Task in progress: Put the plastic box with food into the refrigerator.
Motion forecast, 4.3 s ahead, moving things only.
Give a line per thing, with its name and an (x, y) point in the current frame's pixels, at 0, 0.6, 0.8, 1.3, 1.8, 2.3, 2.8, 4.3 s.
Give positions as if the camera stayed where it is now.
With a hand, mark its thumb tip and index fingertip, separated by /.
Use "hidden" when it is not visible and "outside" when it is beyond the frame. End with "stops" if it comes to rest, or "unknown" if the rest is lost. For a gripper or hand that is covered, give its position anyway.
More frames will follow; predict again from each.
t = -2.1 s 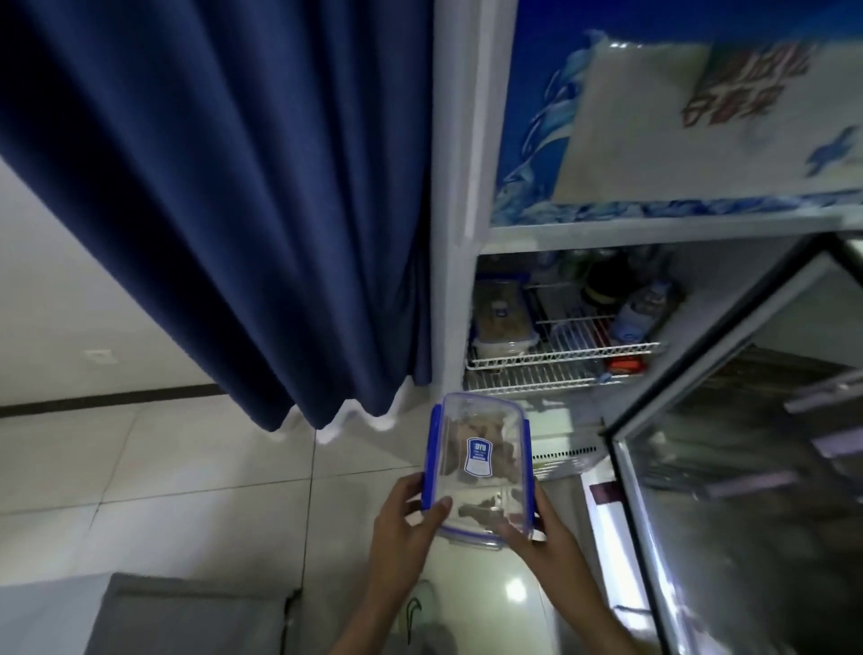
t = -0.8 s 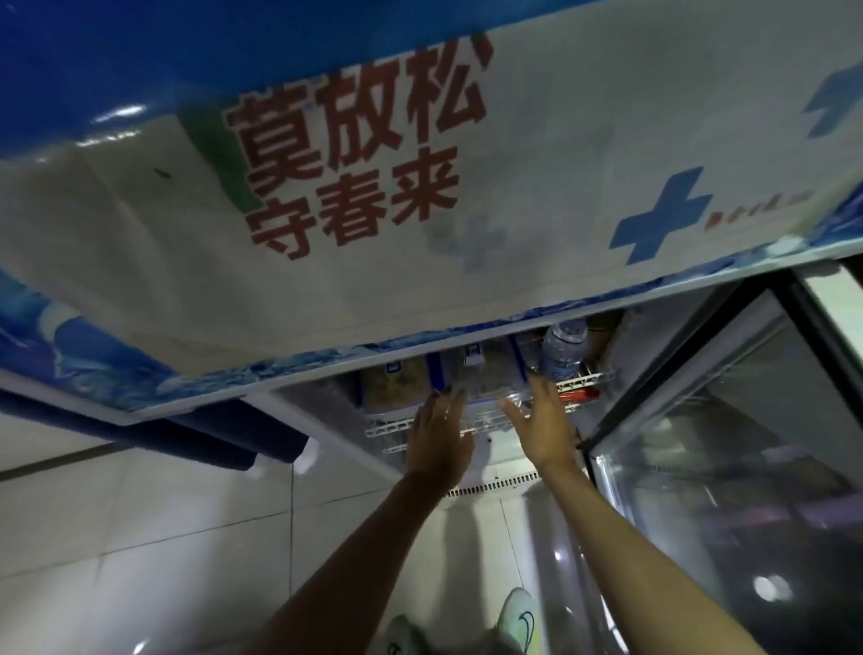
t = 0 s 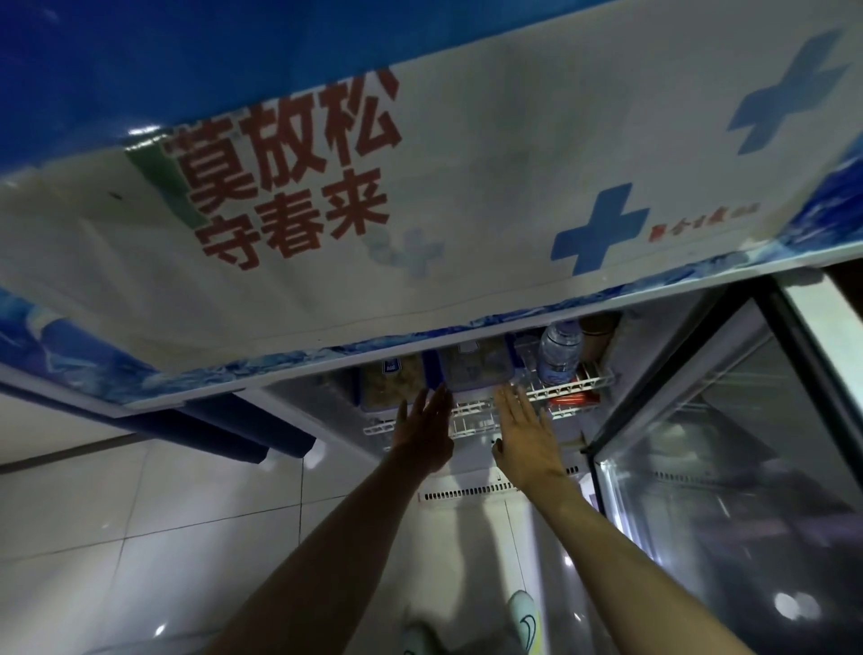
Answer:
glass refrigerator door: (744, 486) (744, 486) (744, 486) (744, 486) (744, 486) (790, 554) (617, 493) (592, 398)
left hand: (444, 433)/(450, 384) (446, 473)/(459, 430) (431, 537)/(444, 501) (391, 654)/(413, 616) outside outside outside (217, 421)/(187, 371)
right hand: (500, 438)/(505, 384) (505, 484)/(510, 437) (529, 543)/(541, 501) outside outside outside outside (297, 501)/(282, 430)

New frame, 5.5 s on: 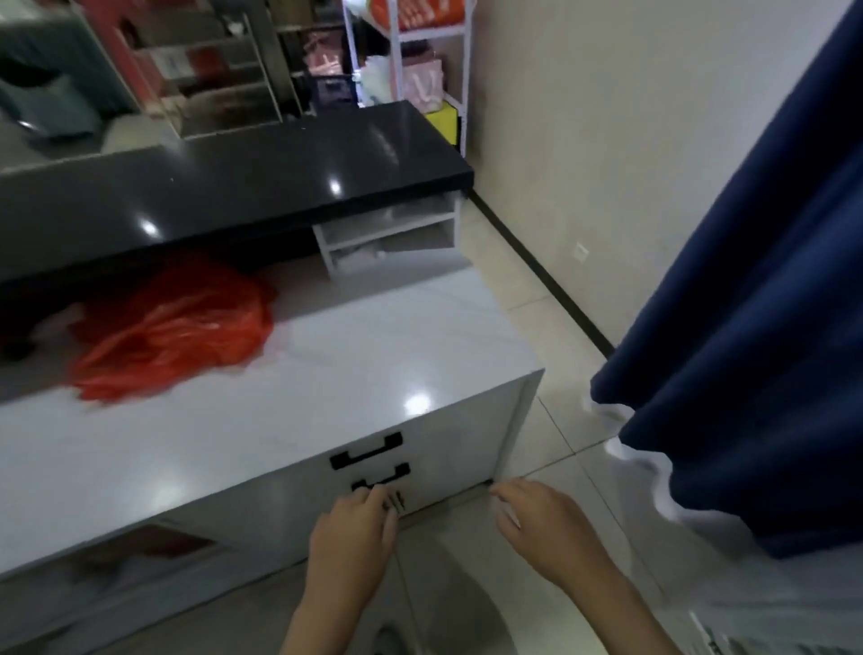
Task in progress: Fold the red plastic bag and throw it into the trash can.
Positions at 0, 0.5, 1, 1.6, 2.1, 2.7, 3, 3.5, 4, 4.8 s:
red plastic bag: (175, 328) (175, 328) (175, 328) (159, 360) (164, 369) (155, 387) (135, 381) (182, 407) (160, 371) (165, 402)
left hand: (391, 527)/(384, 515) (201, 496)/(194, 476) (137, 442)/(134, 392) (163, 417)/(175, 391) (151, 408)/(151, 339) (102, 425)/(130, 393) (86, 381)/(104, 341) (134, 406)/(142, 341) (106, 354)/(115, 338) (113, 428)/(134, 403)
right hand: (496, 505)/(491, 496) (289, 440)/(284, 428) (206, 363)/(200, 319) (183, 392)/(161, 340) (184, 401)/(178, 370) (190, 404)/(187, 388) (181, 359)/(168, 336) (211, 379)/(204, 336) (195, 336)/(182, 321) (190, 397)/(209, 382)

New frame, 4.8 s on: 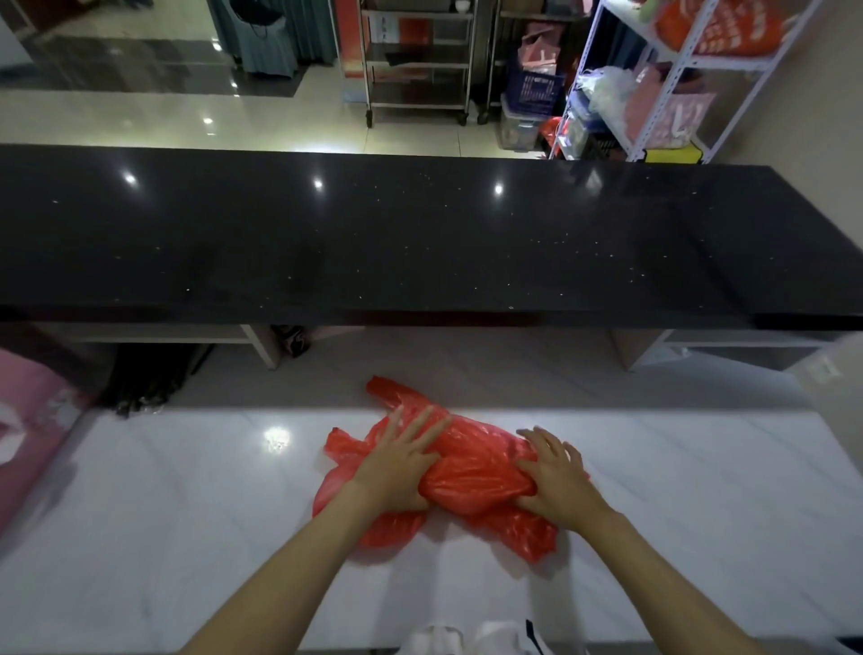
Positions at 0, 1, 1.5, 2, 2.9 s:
red plastic bag: (452, 473) (451, 515) (432, 622) outside hidden
left hand: (421, 506)/(430, 470) (434, 504)/(429, 469) (470, 643)/(358, 592) outside unknown
right hand: (512, 502)/(510, 473) (484, 495)/(482, 500) (403, 553)/(389, 575) outside unknown

